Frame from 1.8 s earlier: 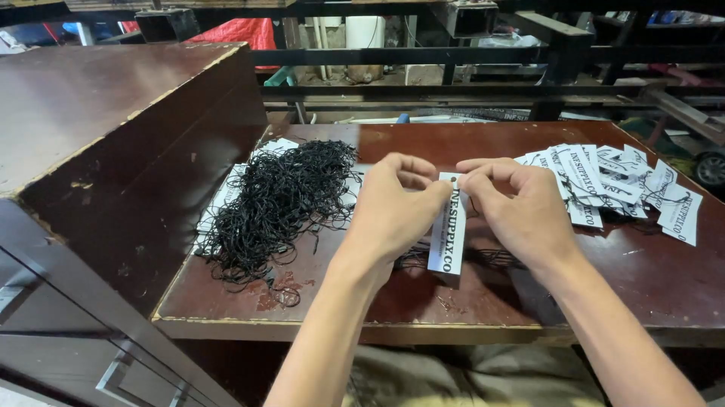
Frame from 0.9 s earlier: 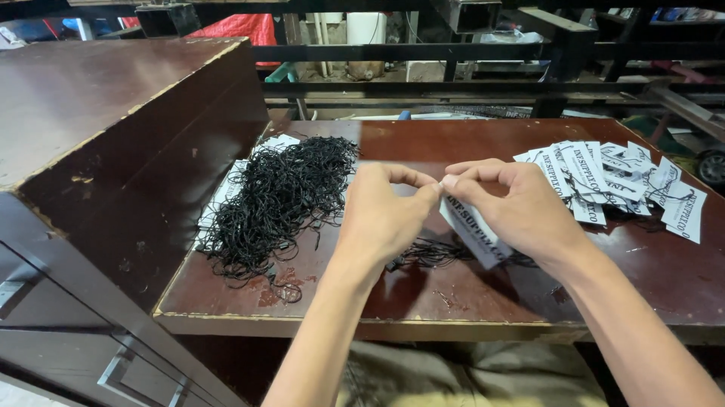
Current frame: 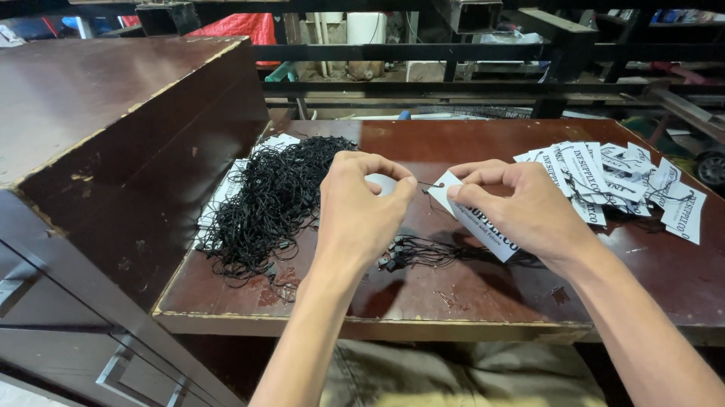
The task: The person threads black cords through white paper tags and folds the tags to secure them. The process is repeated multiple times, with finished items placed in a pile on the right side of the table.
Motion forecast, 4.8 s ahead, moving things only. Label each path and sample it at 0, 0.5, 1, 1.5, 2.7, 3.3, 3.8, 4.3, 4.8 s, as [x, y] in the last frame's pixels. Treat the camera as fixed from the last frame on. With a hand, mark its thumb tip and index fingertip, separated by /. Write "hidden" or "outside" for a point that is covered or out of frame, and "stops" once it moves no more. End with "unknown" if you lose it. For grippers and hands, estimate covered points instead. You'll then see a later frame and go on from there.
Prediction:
white printed paper tag: [475, 217] [477, 223] [485, 227] [504, 226] [471, 215] [439, 200] [431, 193] [440, 162] [439, 157]
black cord with plastic seal: [426, 188] [407, 182] [399, 185] [405, 187] [426, 206] [410, 173] [412, 171] [432, 161] [439, 170]
left hand: [406, 187]/[409, 187] [368, 177]/[371, 176] [335, 172]/[335, 172] [317, 174]/[326, 177] [415, 184]/[407, 202] [404, 181]/[406, 190] [404, 189]/[408, 198] [425, 205]/[426, 211] [434, 202]/[431, 212]
right hand: [448, 197]/[447, 210] [450, 201]/[447, 220] [460, 203]/[463, 223] [475, 203]/[478, 224] [449, 190]/[448, 196] [455, 209]/[448, 223] [447, 209]/[448, 234] [446, 179]/[450, 197] [440, 172]/[453, 179]

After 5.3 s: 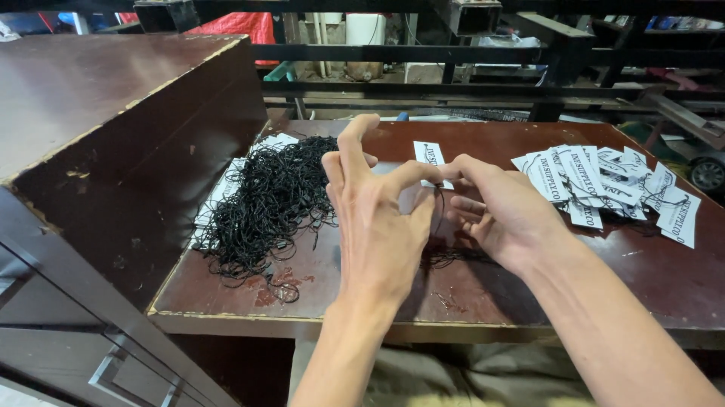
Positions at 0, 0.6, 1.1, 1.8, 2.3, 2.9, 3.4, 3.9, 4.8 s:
white printed paper tag: [432, 164] [411, 176] [420, 187] [427, 194] [421, 190] [427, 182] [418, 183] [439, 193] [491, 210]
black cord with plastic seal: [439, 201] [422, 197] [422, 189] [424, 189] [427, 185] [436, 181] [422, 179] [453, 187] [486, 201]
left hand: [420, 200]/[448, 181] [420, 178]/[425, 166] [416, 178]/[417, 177] [415, 185]/[419, 192] [400, 185]/[396, 191] [425, 172]/[400, 171] [440, 183]/[432, 191] [446, 198]/[447, 188] [458, 164]/[459, 205]
right hand: [440, 170]/[447, 174] [422, 184]/[410, 197] [418, 199]/[417, 209] [433, 203]/[430, 214] [459, 199]/[454, 200] [463, 194]/[456, 197] [457, 191]/[446, 191] [459, 183]/[454, 201] [475, 170]/[471, 195]

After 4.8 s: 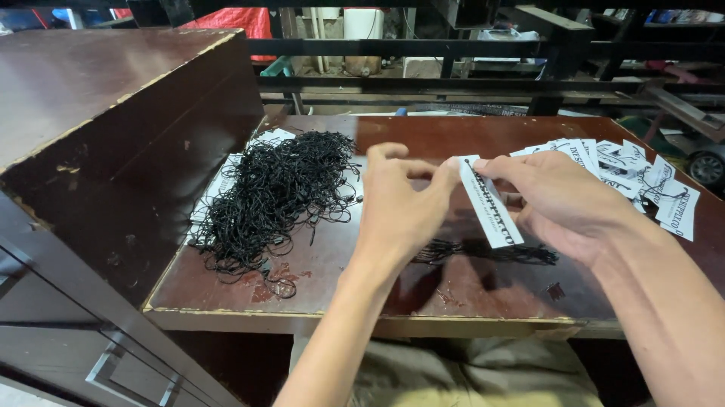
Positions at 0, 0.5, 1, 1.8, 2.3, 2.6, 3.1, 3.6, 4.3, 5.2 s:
white printed paper tag: [489, 203] [464, 209] [454, 185] [591, 162] hidden hidden hidden hidden hidden hidden
black cord with plastic seal: [484, 194] [461, 203] [450, 184] hidden hidden hidden hidden hidden hidden hidden
black cord with plastic seal: hidden hidden hidden hidden hidden hidden hidden [419, 229] [434, 213] [444, 195]
left hand: [455, 157]/[456, 199] [448, 175]/[449, 179] [436, 158]/[440, 165] [363, 168]/[357, 199] [387, 184]/[376, 198] [418, 218]/[416, 227] [389, 214]/[392, 216] [394, 213]/[397, 217] [436, 220]/[434, 221] [443, 199]/[443, 199]
right hand: [473, 163]/[468, 189] [451, 171]/[446, 203] [448, 175]/[440, 191] [591, 154]/[604, 167] [598, 149]/[599, 155] [522, 167]/[517, 169] [430, 229]/[430, 236] [427, 217]/[433, 239] [431, 190]/[434, 213] [441, 186]/[442, 186]

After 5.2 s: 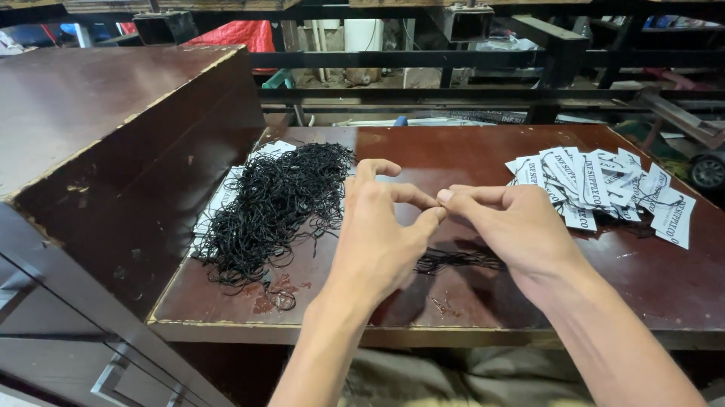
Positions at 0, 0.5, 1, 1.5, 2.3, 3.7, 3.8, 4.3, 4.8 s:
white printed paper tag: hidden hidden hidden hidden [271, 159] [368, 199] [367, 198] [353, 204] [398, 234]
black cord with plastic seal: [439, 208] [434, 202] [446, 224] [437, 225] [437, 223] [433, 224] [431, 224] [415, 222] [421, 220]
left hand: [438, 212]/[439, 211] [384, 225]/[385, 224] [355, 221]/[340, 212] [268, 202]/[250, 196] [248, 181]/[246, 174] [371, 185]/[357, 171] [363, 187]/[348, 168] [352, 189]/[352, 168] [404, 207]/[411, 183]
right hand: [437, 199]/[438, 198] [486, 187]/[482, 183] [488, 190]/[486, 188] [478, 209]/[479, 201] [476, 206]/[478, 201] [466, 206]/[467, 201] [460, 209]/[460, 207] [436, 214]/[439, 217] [416, 214]/[422, 222]

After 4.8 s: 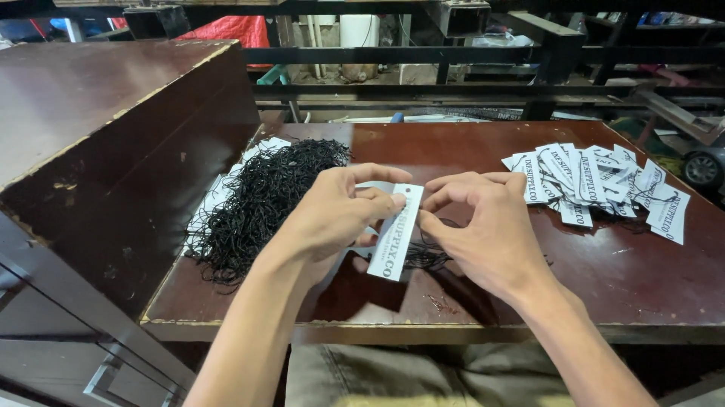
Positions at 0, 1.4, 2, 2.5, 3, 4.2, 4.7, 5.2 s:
white printed paper tag: [395, 232] [394, 229] [391, 237] [412, 240] [434, 249] [464, 247] [461, 244] [462, 236]
black cord with plastic seal: [419, 217] [416, 218] [418, 227] [415, 226] [430, 229] [415, 214] [417, 213] [416, 206]
left hand: [402, 204]/[409, 181] [418, 200]/[421, 198] [414, 193]/[420, 210] [412, 189]/[416, 202] [425, 199]/[421, 194] [419, 210]/[421, 213] [410, 207]/[409, 222] [398, 210]/[399, 213]
right hand: [414, 211]/[420, 219] [421, 198]/[422, 205] [423, 204]/[417, 216] [417, 192]/[409, 206] [423, 200]/[412, 215] [427, 211]/[419, 232] [427, 215]/[425, 238] [433, 203]/[430, 228]

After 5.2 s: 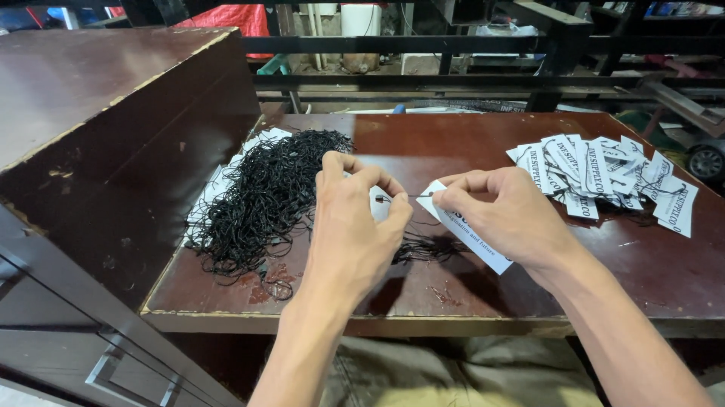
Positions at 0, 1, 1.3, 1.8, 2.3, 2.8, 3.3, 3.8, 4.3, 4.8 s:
white printed paper tag: [466, 227] [477, 226] [481, 221] [494, 219] [513, 222] [512, 227] [511, 218] [481, 217] [472, 214] [458, 206]
black cord with plastic seal: [419, 197] [398, 187] [397, 185] [401, 185] [404, 188] [404, 190] [403, 191] [414, 209] [425, 199] [418, 201]
left hand: [400, 200]/[401, 204] [356, 181]/[357, 190] [333, 181]/[338, 189] [329, 181]/[333, 190] [309, 181]/[315, 191] [308, 180]/[312, 190] [300, 193]/[302, 205] [379, 171]/[368, 181] [428, 174]/[430, 197] [425, 180]/[424, 181]
right hand: [436, 194]/[432, 219] [437, 193]/[442, 228] [447, 186]/[449, 221] [461, 185]/[466, 218] [475, 194]/[464, 216] [476, 198]/[489, 230] [481, 188]/[489, 228] [455, 187]/[459, 226] [448, 184]/[434, 193] [420, 196]/[426, 204]

